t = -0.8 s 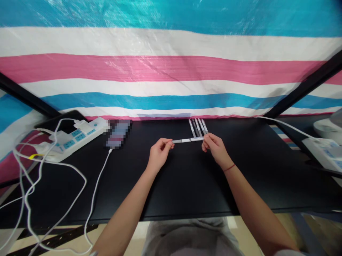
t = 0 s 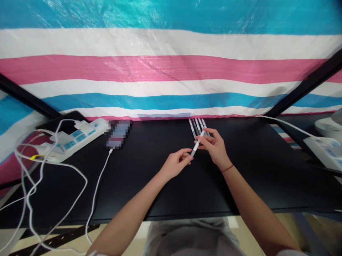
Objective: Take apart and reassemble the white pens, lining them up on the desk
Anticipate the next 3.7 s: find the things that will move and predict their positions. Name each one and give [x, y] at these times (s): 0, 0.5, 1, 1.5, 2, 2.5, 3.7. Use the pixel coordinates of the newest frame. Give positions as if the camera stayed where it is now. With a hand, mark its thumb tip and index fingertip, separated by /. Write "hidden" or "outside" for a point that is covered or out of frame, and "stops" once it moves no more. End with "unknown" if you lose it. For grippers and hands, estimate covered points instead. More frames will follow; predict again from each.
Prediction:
white pen: [197, 144] [196, 146] [196, 148] [195, 148] [194, 149] [194, 149] [209, 128]
left hand: [192, 158]/[193, 152] [195, 159]/[195, 155] [197, 160]/[195, 156] [196, 160]/[195, 156] [196, 161]/[196, 156] [197, 162]/[196, 156] [184, 146]/[186, 150]
right hand: [200, 138]/[203, 131] [199, 138]/[200, 131] [198, 139]/[199, 131] [197, 139]/[197, 131] [197, 139]/[197, 131] [197, 140]/[197, 131] [214, 135]/[214, 139]

